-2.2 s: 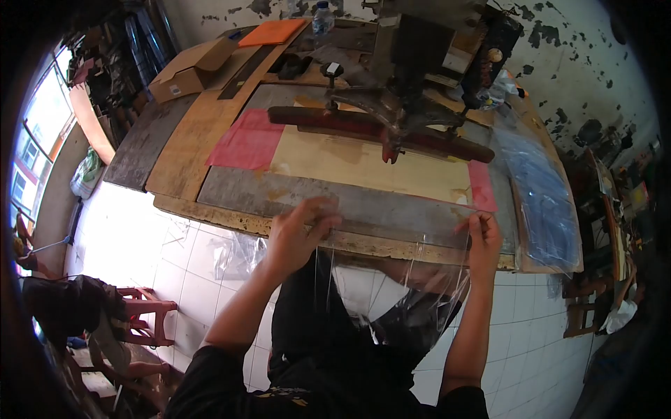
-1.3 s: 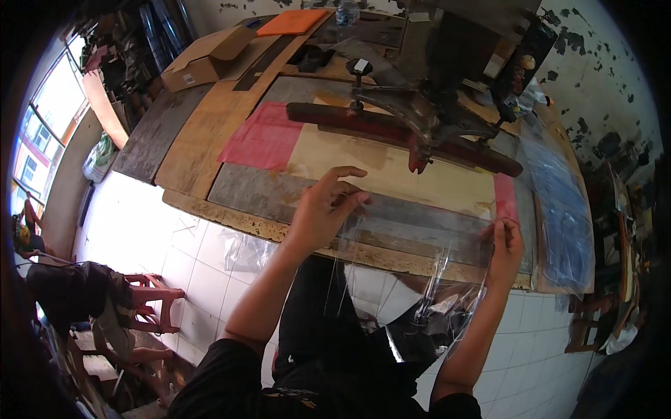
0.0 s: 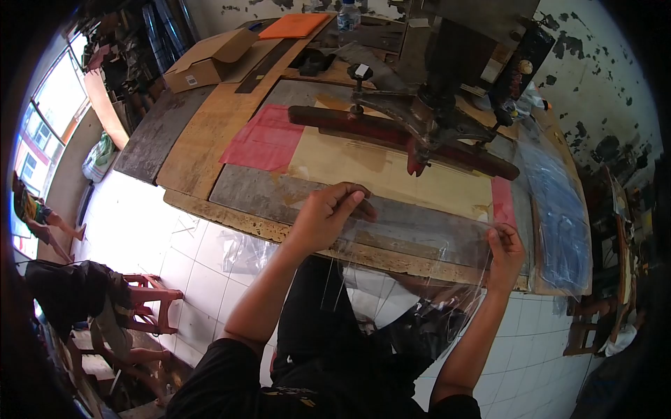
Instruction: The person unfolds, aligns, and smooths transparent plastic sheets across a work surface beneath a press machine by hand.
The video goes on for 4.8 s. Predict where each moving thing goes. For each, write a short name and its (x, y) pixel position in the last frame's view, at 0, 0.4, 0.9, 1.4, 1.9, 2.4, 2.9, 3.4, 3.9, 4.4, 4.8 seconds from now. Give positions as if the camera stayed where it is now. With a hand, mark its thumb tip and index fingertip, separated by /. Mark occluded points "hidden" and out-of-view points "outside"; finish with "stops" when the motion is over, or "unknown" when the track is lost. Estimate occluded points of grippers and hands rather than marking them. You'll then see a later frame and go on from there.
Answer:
left hand: (361, 194)/(367, 199) (360, 194)/(367, 199) (359, 193)/(366, 201) (358, 191)/(366, 201) (355, 186)/(363, 196) (353, 184)/(361, 194) (352, 183)/(360, 192) (351, 183)/(360, 194) stops
right hand: (491, 229)/(495, 225) (487, 231)/(491, 223) (486, 232)/(491, 224) (487, 233)/(491, 225) (496, 234)/(492, 228) (490, 235)/(495, 226) (486, 239)/(493, 229) (487, 251)/(498, 243) (500, 248)/(502, 251) (499, 245)/(505, 246) (501, 244)/(517, 245)

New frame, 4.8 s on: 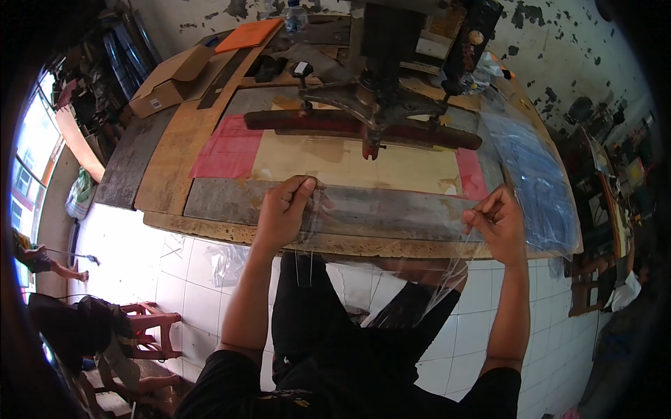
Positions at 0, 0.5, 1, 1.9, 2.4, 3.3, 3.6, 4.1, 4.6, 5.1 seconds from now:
transparent plastic sheet: (384, 253) (384, 255) (384, 257) (381, 256) (374, 253) (371, 223) (368, 221) (374, 214) stops
left hand: (311, 179)/(321, 189) (313, 179)/(321, 190) (313, 181)/(322, 190) (308, 241)/(311, 243) (302, 171)/(295, 184) (302, 164)/(303, 156) (301, 163)/(304, 153) (302, 155)/(306, 147) stops
right hand: (469, 212)/(485, 211) (474, 220)/(477, 201) (470, 218)/(470, 218) (459, 249)/(462, 243) (450, 177)/(452, 179) (435, 170)/(432, 165) (436, 173)/(430, 163) (437, 164)/(431, 155) stops

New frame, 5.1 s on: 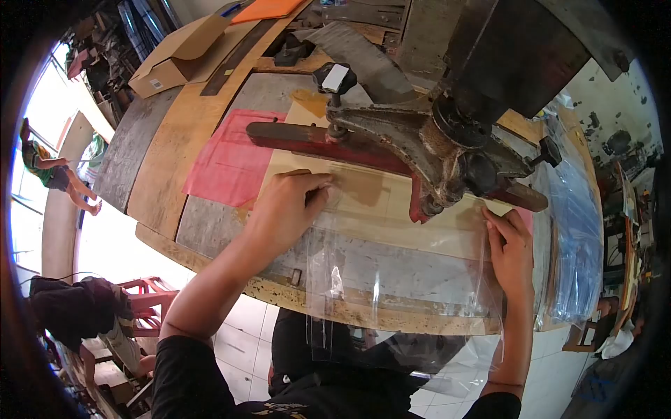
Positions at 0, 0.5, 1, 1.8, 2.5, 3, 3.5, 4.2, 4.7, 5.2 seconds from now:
left hand: (326, 193)/(330, 179) (328, 191)/(332, 177) (314, 217)/(318, 201) (282, 266)/(284, 262) (280, 263)/(277, 263) (282, 264)/(278, 262) unknown
right hand: (492, 225)/(486, 209) (494, 225)/(490, 212) (502, 251)/(498, 236) (523, 290)/(523, 285) stops

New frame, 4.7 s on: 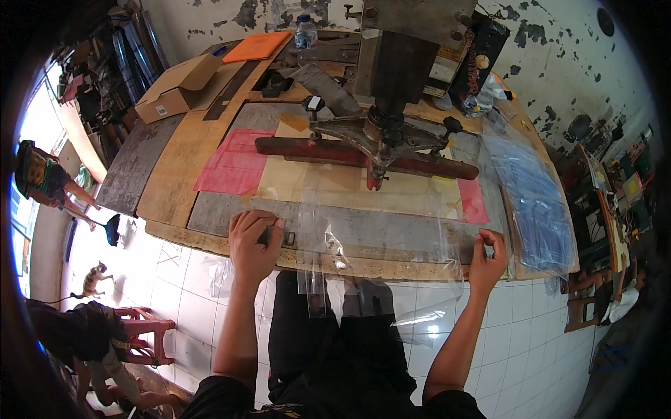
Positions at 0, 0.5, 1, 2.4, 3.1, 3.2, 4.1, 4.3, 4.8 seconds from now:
transparent plastic sheet: (379, 245) (379, 245) (378, 250) (390, 262) (396, 265) (397, 264) (390, 261) (391, 258) (378, 252)
left hand: (279, 223)/(276, 225) (280, 225)/(278, 223) (288, 232)/(284, 220) (316, 208)/(314, 194) (316, 209)/(311, 196) (315, 208)/(311, 194) (314, 208)/(313, 193) (315, 208)/(313, 192) (314, 192)/(314, 183)
right hand: (480, 238)/(482, 232) (478, 238)/(480, 232) (451, 196)/(451, 192) (474, 241)/(478, 237) (473, 244)/(479, 242) (471, 244)/(479, 241) (468, 237)/(469, 235) (469, 233)/(471, 231) (449, 197)/(449, 192)

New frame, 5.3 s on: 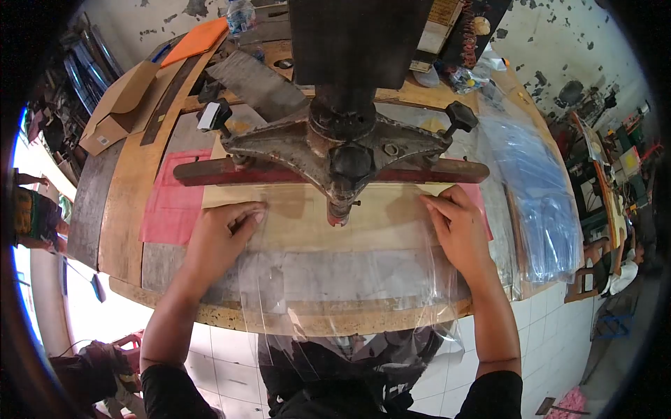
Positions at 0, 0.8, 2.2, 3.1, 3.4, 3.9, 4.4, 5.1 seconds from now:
transparent plastic sheet: (349, 283) (345, 276) (348, 281) (348, 279) (350, 283) (349, 291) (352, 302) (351, 306)
left hand: (258, 217)/(259, 206) (256, 221)/(257, 209) (258, 221)/(257, 207) (258, 220)/(259, 202) (256, 220)/(257, 202) (242, 263)/(248, 246) (237, 267)/(241, 250) (239, 272)/(239, 253)
right hand: (434, 210)/(425, 198) (432, 209)/(425, 199) (433, 208)/(427, 199) (432, 208)/(426, 200) (432, 208)/(427, 201) (457, 252)/(452, 242) (458, 253)/(453, 242) (460, 249)/(459, 232)

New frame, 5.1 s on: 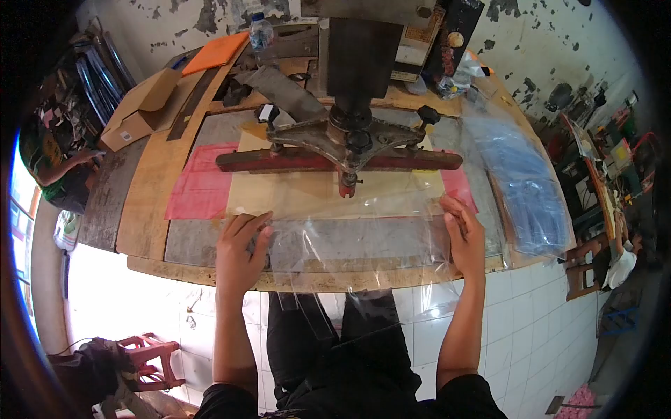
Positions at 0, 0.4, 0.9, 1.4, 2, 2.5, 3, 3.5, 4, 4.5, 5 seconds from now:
transparent plastic sheet: (361, 258) (358, 255) (387, 279) (426, 284) (487, 335) (440, 397) (392, 357) (395, 356) (404, 352) (410, 348) (402, 353)
left hand: (268, 229)/(269, 215) (270, 233)/(268, 217) (275, 259)/(269, 236) (240, 302)/(284, 263) (403, 368)/(413, 360) outside (396, 327)/(403, 333) (417, 343)/(418, 339) (424, 345)/(429, 339) (401, 344)/(398, 321) (365, 335)/(358, 327)
right hand: (448, 213)/(445, 200) (433, 198)/(433, 183) (490, 275)/(495, 258) (544, 302)/(548, 286) (531, 367)/(565, 351) (535, 398)/(538, 394) (429, 347)/(446, 338) (448, 379)/(465, 343) (425, 354)/(441, 330) (448, 337)/(454, 324) (462, 321)/(465, 308)

